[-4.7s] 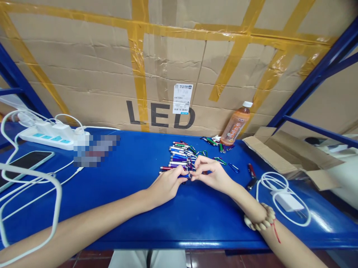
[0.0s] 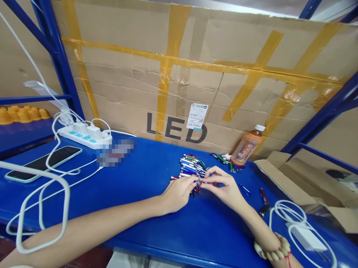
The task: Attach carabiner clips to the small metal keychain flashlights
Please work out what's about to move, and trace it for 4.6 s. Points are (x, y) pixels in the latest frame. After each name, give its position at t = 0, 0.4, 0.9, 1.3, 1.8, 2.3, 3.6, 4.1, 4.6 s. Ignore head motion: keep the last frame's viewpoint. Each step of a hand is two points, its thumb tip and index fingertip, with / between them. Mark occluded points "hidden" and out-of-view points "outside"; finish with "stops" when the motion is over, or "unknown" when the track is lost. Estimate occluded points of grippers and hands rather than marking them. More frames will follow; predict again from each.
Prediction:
left hand: (194, 183)/(200, 184) (194, 187)/(198, 189) (196, 188)/(195, 191) (196, 186)/(196, 189) (198, 185)/(202, 179) (200, 192)/(203, 179) unknown
right hand: (201, 185)/(199, 180) (201, 189)/(201, 192) (199, 189)/(203, 193) (200, 186)/(206, 192) (200, 179)/(201, 182) (198, 186)/(191, 181) (214, 170)/(212, 165) (209, 170)/(210, 166) (203, 174)/(201, 168)

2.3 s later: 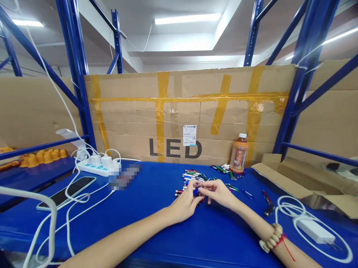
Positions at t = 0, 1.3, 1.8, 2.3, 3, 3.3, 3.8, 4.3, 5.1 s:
blue metal keychain flashlight: (196, 191) hidden hidden hidden (188, 187) (189, 187) (193, 179) (193, 178) (188, 186)
right hand: (197, 190)/(192, 189) (212, 177)/(210, 174) (208, 178)/(209, 175) (201, 180)/(200, 177) (189, 187)/(185, 185) (193, 185)/(189, 184) (198, 177)/(196, 175) (200, 175)/(197, 172) (191, 185)/(185, 184)

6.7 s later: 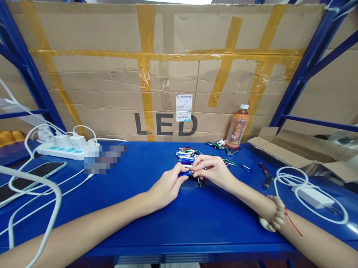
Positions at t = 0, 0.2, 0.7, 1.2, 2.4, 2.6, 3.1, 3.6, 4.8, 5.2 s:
blue metal keychain flashlight: (184, 173) (185, 175) (182, 169) (185, 171) (184, 173) (183, 171) (180, 165) (179, 164) (175, 165) (177, 167)
blue carabiner clip: (245, 168) (245, 168) (245, 168) (245, 168) (245, 168) (245, 168) (246, 168) (248, 169) (195, 163) (189, 170)
left hand: (187, 175)/(191, 174) (187, 176)/(190, 177) (185, 169)/(186, 172) (187, 173)/(192, 173) (186, 173)/(188, 176) (187, 172)/(191, 167) (184, 166)/(189, 164) (185, 164)/(185, 170) (188, 165)/(185, 165) (189, 169)/(184, 169)
right hand: (191, 174)/(191, 173) (190, 175)/(192, 175) (190, 168)/(190, 169) (194, 172)/(193, 173) (188, 172)/(195, 177) (189, 170)/(191, 172) (206, 149)/(206, 152) (248, 168)/(245, 164) (189, 166)/(189, 160) (186, 169)/(186, 161)

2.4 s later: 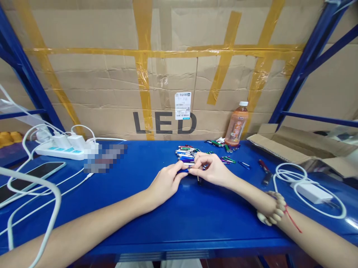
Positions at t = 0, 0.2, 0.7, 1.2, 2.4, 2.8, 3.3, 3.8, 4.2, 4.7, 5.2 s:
blue metal keychain flashlight: (183, 171) (182, 169) (179, 163) (179, 162) (174, 163) (176, 165) (172, 161) (172, 161) (174, 163) (180, 160) (183, 164)
blue carabiner clip: (244, 165) (244, 165) (246, 166) (248, 166) (194, 162) (188, 169) hidden hidden hidden (191, 156) (189, 158)
left hand: (186, 171)/(187, 174) (187, 170)/(190, 165) (184, 163)/(188, 161) (184, 162)/(184, 168) (188, 163)/(184, 163) (188, 167)/(183, 167) (184, 163)/(178, 162) (184, 162)/(178, 163) (186, 163)/(186, 159) (184, 160)/(183, 170) (187, 165)/(187, 173)
right hand: (187, 170)/(195, 174) (188, 168)/(191, 170) (205, 147)/(205, 150) (248, 165)/(245, 162) (189, 164)/(188, 158) (186, 167)/(186, 159) (186, 171)/(177, 161) (187, 174)/(179, 170) (187, 174)/(184, 176) (194, 157)/(188, 153) (194, 159)/(185, 155)

